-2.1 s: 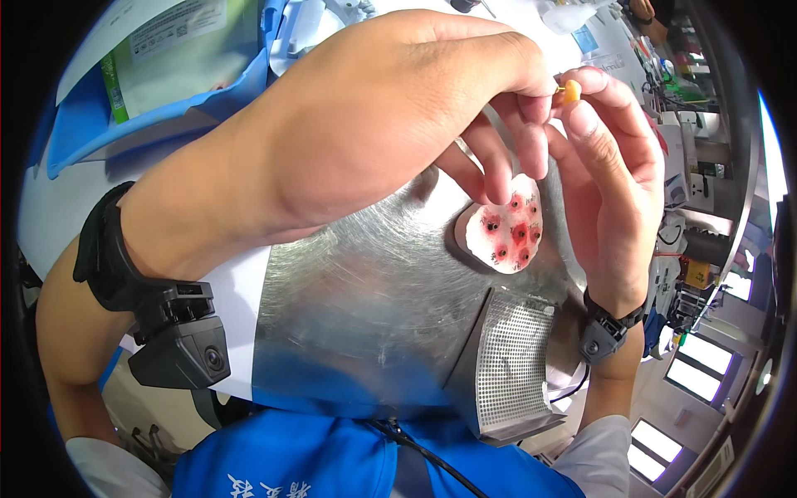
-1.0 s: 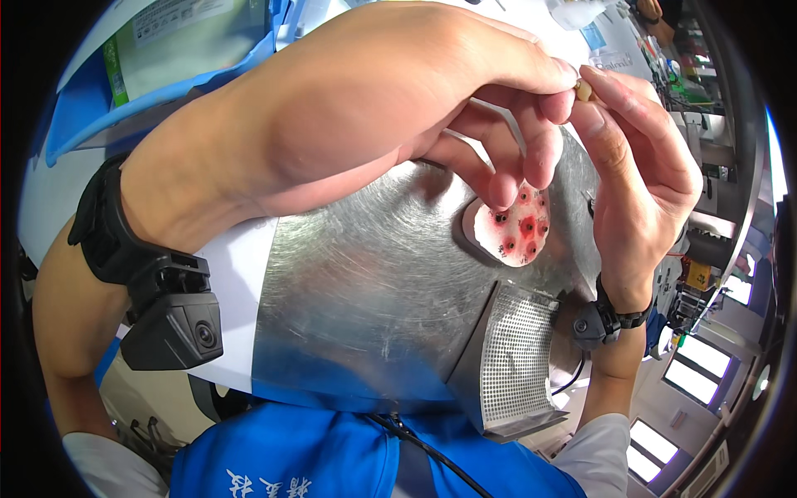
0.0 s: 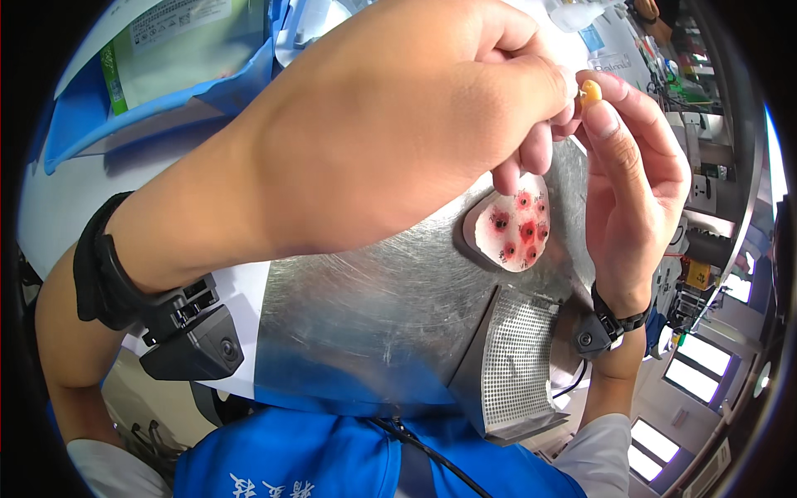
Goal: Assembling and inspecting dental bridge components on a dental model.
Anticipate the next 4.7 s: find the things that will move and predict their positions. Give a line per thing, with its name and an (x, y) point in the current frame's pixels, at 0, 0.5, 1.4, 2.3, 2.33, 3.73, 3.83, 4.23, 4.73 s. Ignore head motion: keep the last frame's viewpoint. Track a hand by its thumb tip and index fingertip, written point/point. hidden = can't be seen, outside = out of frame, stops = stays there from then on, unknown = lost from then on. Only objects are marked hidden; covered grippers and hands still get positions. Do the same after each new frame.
small tooth-colored dental bridge: (590, 93) (596, 105) (546, 89) (578, 45) (582, 50) hidden hidden (549, 106) (538, 109)
gold metal abutment: hidden hidden hidden hidden hidden (564, 135) (558, 124) (558, 124) (550, 126)
left hand: (580, 111)/(574, 171) (554, 82)/(552, 138) (547, 72)/(543, 99) (587, 23)/(553, 35) (590, 29)/(554, 42) (633, 102)/(613, 127) (621, 93)/(601, 119) (558, 108)/(549, 141) (559, 119)/(530, 112)
right hand: (593, 124)/(578, 77) (600, 144)/(598, 87) (572, 106)/(560, 81) (509, 93)/(510, 73) (514, 93)/(515, 75) (574, 142)/(609, 74) (574, 139)/(608, 66) (575, 140)/(615, 71) (570, 143)/(614, 77)

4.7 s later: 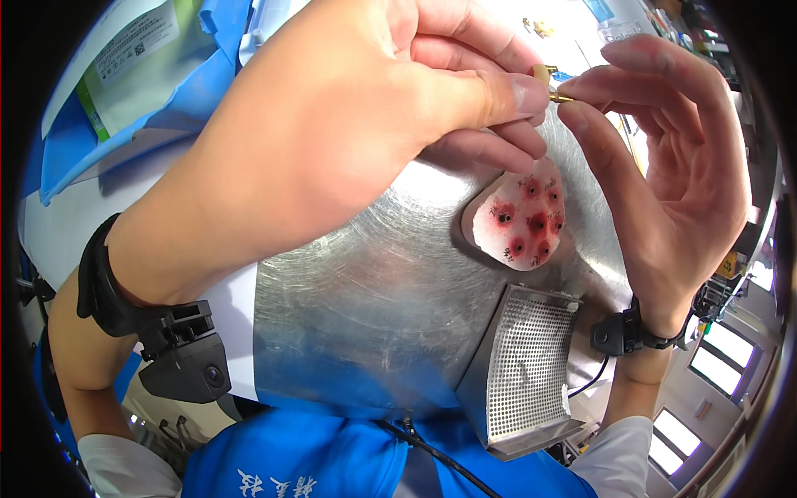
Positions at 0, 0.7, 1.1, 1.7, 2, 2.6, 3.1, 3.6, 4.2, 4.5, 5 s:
small tooth-colored dental bridge: (542, 77) (544, 73) (543, 72) (557, 91) (556, 94) (560, 93) (577, 103) (574, 108) (572, 118) (581, 116) (582, 112)
left hand: (566, 85)/(536, 84) (547, 57)/(536, 64) (536, 58)/(533, 61) (544, 70)/(548, 68) (549, 71)/(553, 68) (539, 81)/(556, 75) (564, 82)/(566, 100) (549, 39)/(573, 118) (546, 56)/(581, 106) (587, 81)/(574, 89) (579, 78)/(557, 73)
right hand: (586, 117)/(628, 37) (584, 113)/(580, 72) (595, 113)/(592, 74) (584, 124)/(580, 101) (588, 125)/(580, 100) (574, 127)/(585, 73) (568, 135)/(574, 74) (598, 132)/(589, 78) (588, 142)/(610, 68) (595, 150)/(607, 96) (591, 154)/(601, 118)

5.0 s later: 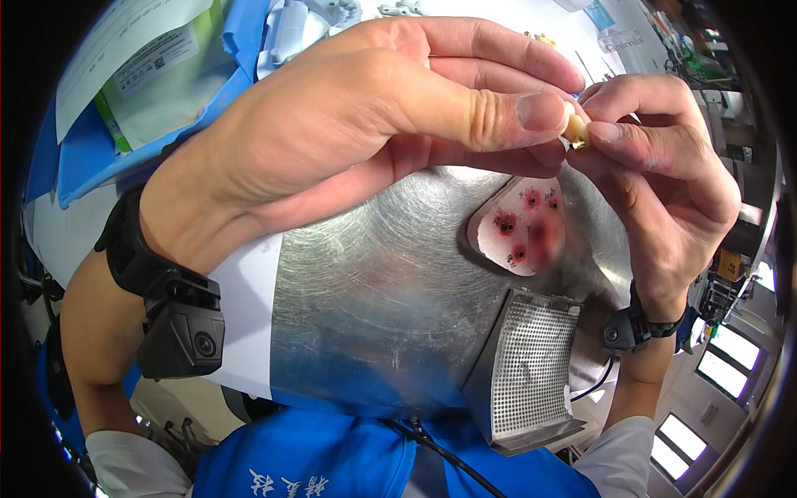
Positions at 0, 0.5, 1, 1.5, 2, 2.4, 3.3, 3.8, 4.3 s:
small tooth-colored dental bridge: (574, 128) (571, 125) (505, 130) (442, 139) (449, 92) hidden hidden hidden (475, 29)
white plaster base with red spots: (518, 227) (518, 227) (518, 224) (585, 158) hidden hidden (564, 147) (566, 149) (587, 148)
gray dental model on white base: (291, 35) (291, 35) (291, 35) (291, 35) (291, 35) (291, 35) (291, 35) (291, 35) (343, 20)
left hand: (568, 102)/(553, 90) (558, 88)/(553, 87) (536, 101)/(530, 108) (447, 124)/(469, 115) (442, 87)/(467, 72) (463, 165)/(460, 131) (460, 24)/(442, 16) (473, 39)/(457, 18) (327, 64)/outside
right hand: (585, 166)/(591, 135) (586, 160)/(592, 126) (520, 280)/(528, 186) (577, 190)/(582, 123) (550, 126)/(538, 103) (466, 64)/(471, 59) (539, 50)/(531, 51) (600, 171)/(597, 158) (589, 190)/(601, 125)

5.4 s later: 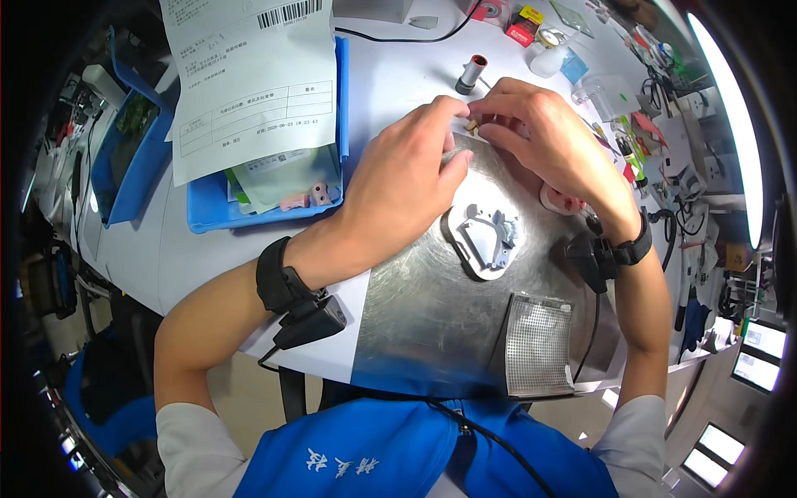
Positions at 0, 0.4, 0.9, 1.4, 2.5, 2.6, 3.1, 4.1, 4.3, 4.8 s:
small tooth-colored dental bridge: (473, 124) (477, 124) (508, 130) hidden hidden hidden hidden (583, 211) (607, 199) (614, 183)
gray dental model on white base: (487, 237) (487, 237) (487, 237) (487, 237) (487, 237) (487, 237) (488, 235) (490, 233) (495, 230) (473, 169)
left hand: (470, 155)/(466, 120) (476, 138)/(465, 120) (488, 147)/(487, 123) (507, 174)/(514, 167) (507, 203)/(522, 184) (507, 213)/(520, 194) (510, 257)/(523, 234) (474, 275)/(505, 198) (470, 267)/(510, 191) (490, 213)/(480, 145)
right hand: (495, 128)/(481, 110) (495, 130)/(486, 116) (515, 144)/(515, 127) (527, 185)/(527, 161) (535, 217)/(536, 191) (532, 227)/(530, 200) (530, 268)/(526, 228) (588, 217)/(584, 207) (609, 206)/(601, 197) (622, 190)/(613, 179)

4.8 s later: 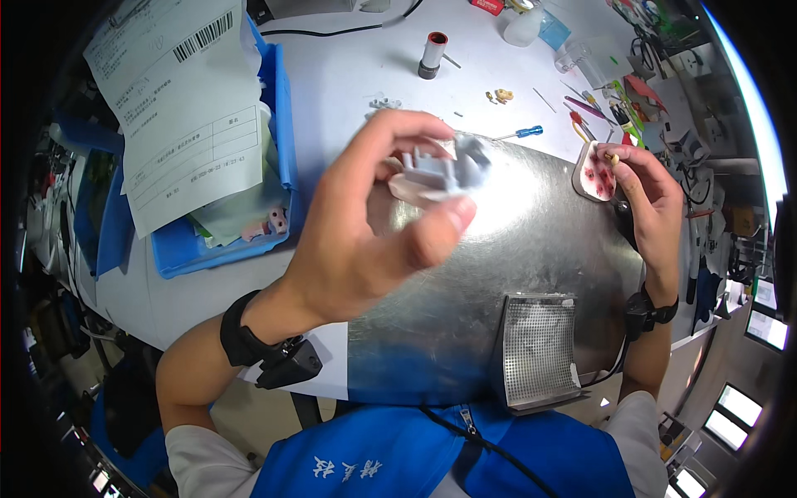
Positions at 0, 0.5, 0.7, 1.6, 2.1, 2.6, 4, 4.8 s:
small tooth-colored dental bridge: (614, 159) (588, 191) (551, 220) (619, 200) (619, 198) (620, 204) (560, 103) (562, 107)
white plaster base with red spots: (594, 174) (582, 176) (552, 190) (592, 197) (585, 191) stops
gray dental model on white base: (441, 171) (485, 249) stops
metal tube with red top: (432, 56) (432, 56) (432, 56) (432, 56) (412, 41) (391, 30) stops
left hand: (462, 227)/(448, 138) (464, 293)/(502, 222) (464, 293)/(500, 219) (591, 222)/(592, 183) (426, 54)/(392, 17) (408, 30)/outside (417, 137)/(434, 87) (482, 95)/(490, 86)
right hand: (624, 166)/(612, 154) (596, 195)/(593, 179) (559, 226)/(565, 208) (626, 209)/(621, 197) (625, 206)/(619, 194) (625, 209)/(621, 199) (570, 110)/(556, 103) (576, 115)/(560, 109)

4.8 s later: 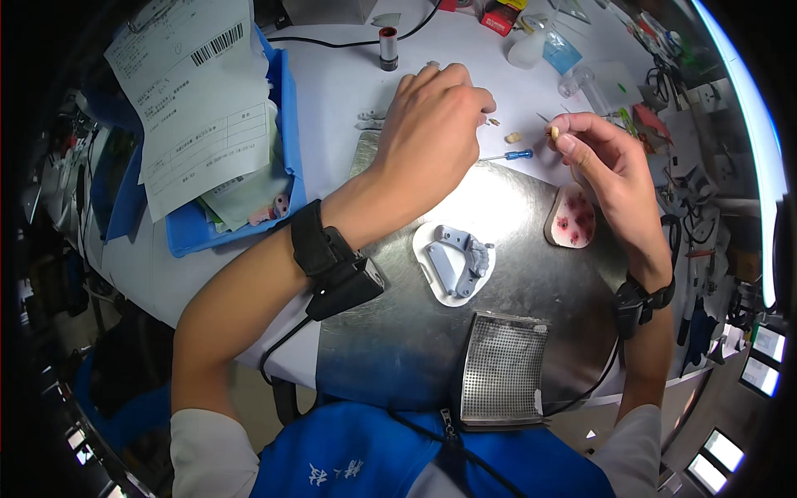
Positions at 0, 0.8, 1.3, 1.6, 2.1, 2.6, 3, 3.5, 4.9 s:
small tooth-colored dental bridge: (553, 132) (558, 140) (549, 138) (549, 141) (549, 145) stops
small gold abutment: (430, 138) (430, 138) (430, 138) (430, 138) (461, 132) (498, 126) (532, 123) hidden hidden
left hand: (476, 116)/(485, 107) (498, 108)/(501, 103) (464, 109)/(464, 98) (455, 173)/(452, 162) (479, 115)/(476, 105) (514, 111)/(514, 105) (527, 126)/(526, 116) (487, 107)/(483, 94) (463, 132)/(471, 126)
right hand: (565, 141)/(551, 134) (566, 147)/(552, 137) (560, 146)/(547, 135) (559, 150)/(547, 139) (558, 151)/(545, 139) (556, 150)/(544, 143) (555, 151)/(542, 145) (554, 151)/(542, 139) (555, 154)/(538, 143)

